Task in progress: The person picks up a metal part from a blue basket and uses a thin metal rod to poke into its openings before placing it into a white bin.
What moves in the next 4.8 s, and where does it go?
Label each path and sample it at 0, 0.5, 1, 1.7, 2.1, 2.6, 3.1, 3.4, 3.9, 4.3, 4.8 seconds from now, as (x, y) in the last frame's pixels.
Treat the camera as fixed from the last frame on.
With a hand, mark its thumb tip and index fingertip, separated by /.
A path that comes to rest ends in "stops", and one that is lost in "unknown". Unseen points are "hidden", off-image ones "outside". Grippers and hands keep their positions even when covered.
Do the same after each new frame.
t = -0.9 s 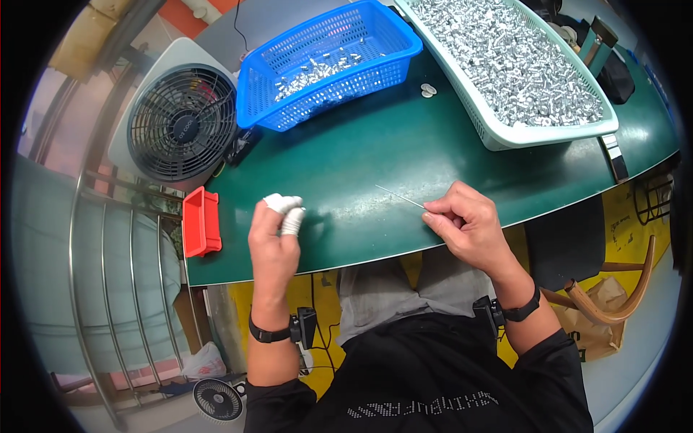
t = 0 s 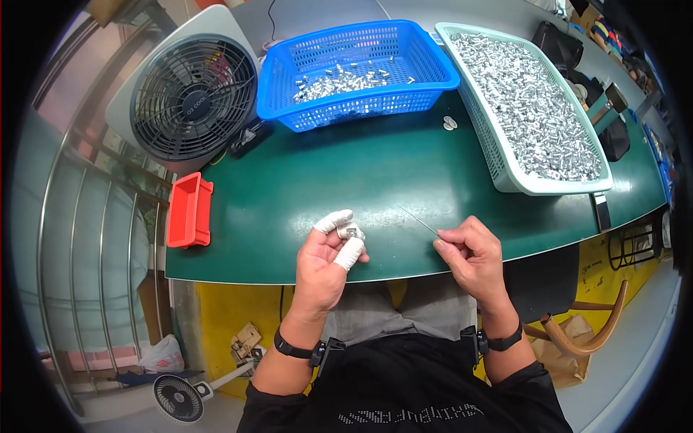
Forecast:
thin metal rod: (421, 222) (422, 223) (421, 223) (382, 245) (383, 247) (392, 258) (391, 256) (438, 222) (449, 206) (451, 208) (468, 199)
small silver metal part: (352, 231) (358, 234) (360, 239) (347, 228) (349, 230) (367, 246) (372, 251) (306, 217) (274, 192) hidden hidden
left hand: (356, 245)/(351, 217) (363, 248)/(351, 230) (367, 249)/(353, 229) (340, 239)/(341, 220) (344, 242)/(344, 223) (363, 254)/(361, 234) (363, 256)/(367, 251) (304, 227)/(303, 215) (290, 204)/(285, 188) (314, 81)/(306, 71) (383, 298)/(386, 243)
right hand: (440, 245)/(442, 237) (439, 246)/(441, 238) (439, 246)/(441, 238) (410, 266)/(410, 259) (407, 269)/(407, 261) (414, 274)/(413, 267) (417, 260)/(420, 260) (450, 239)/(452, 237) (470, 225)/(473, 222) (475, 227)/(473, 219) (490, 224)/(483, 218)

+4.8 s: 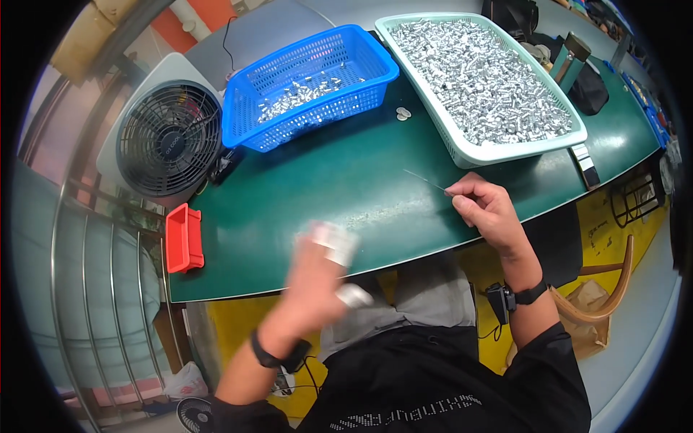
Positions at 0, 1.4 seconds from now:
thin metal rod: (429, 182) (464, 192)
left hand: (362, 292)/(355, 238) (467, 71)/(462, 55)
right hand: (456, 202)/(449, 198) (486, 211)/(488, 207)

